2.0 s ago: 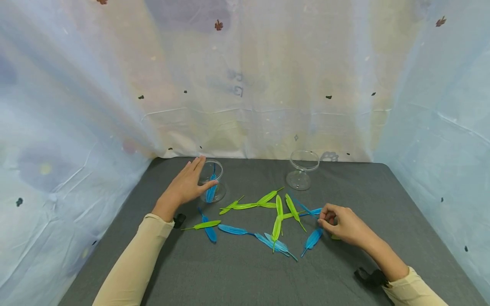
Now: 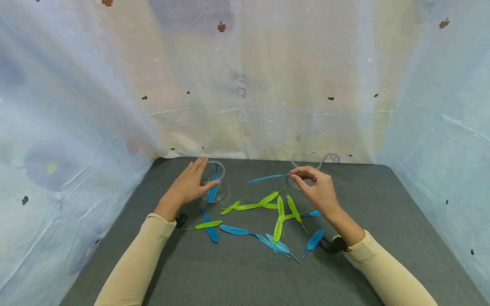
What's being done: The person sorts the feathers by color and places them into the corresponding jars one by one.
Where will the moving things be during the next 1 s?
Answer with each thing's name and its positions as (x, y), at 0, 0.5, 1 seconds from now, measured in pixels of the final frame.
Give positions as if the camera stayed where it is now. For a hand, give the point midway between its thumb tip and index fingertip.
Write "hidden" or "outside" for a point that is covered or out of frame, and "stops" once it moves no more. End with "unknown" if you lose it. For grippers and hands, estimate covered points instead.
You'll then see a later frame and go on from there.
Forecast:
blue feather: (268, 178) (255, 167) (242, 164)
right hand: (289, 176) (275, 164) (260, 159)

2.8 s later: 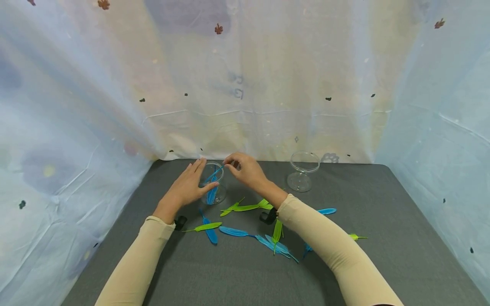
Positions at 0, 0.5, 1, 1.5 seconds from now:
right hand: (221, 166) (218, 168) (230, 167) (246, 173)

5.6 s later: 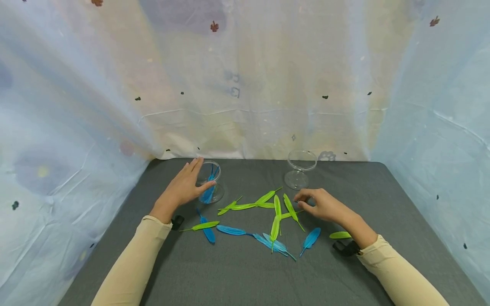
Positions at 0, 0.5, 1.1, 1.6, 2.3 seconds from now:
blue feather: hidden hidden (309, 209) (294, 203) (278, 201)
right hand: (294, 205) (292, 200) (292, 195) (291, 192) (284, 189)

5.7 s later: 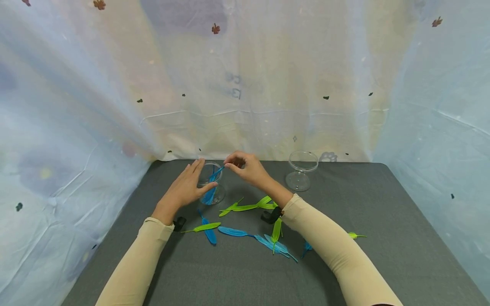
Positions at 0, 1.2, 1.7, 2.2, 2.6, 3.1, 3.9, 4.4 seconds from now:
blue feather: (215, 176) (212, 181) (211, 186) hidden hidden hidden hidden hidden
right hand: (222, 165) (216, 169) (230, 172) (241, 185) (249, 195) (261, 203) (280, 221) (294, 241)

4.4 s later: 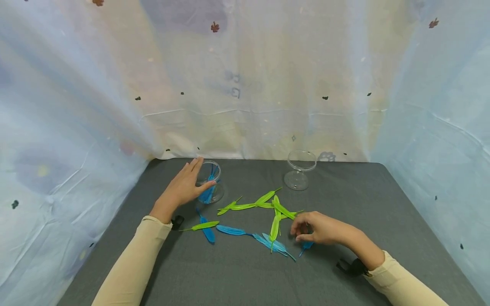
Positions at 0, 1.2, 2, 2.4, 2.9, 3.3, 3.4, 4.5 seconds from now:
blue feather: (308, 245) (308, 243) (305, 239) hidden hidden hidden hidden (261, 186)
right hand: (292, 240) (298, 256) (294, 247) (286, 229) (284, 221) (279, 210) (277, 206) (257, 179)

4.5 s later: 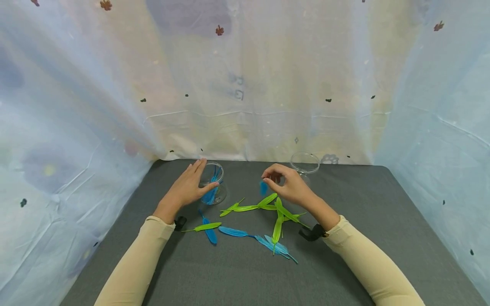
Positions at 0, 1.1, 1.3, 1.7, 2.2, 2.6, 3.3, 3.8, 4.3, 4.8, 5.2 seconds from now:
blue feather: (263, 187) (239, 170) (234, 167) (225, 167) (219, 169) (216, 173) (214, 180) (213, 188) hidden hidden hidden
right hand: (260, 180) (242, 164) (238, 161) (230, 160) (225, 161) (221, 163) (220, 168) (232, 172) (241, 184) (252, 194) (262, 203)

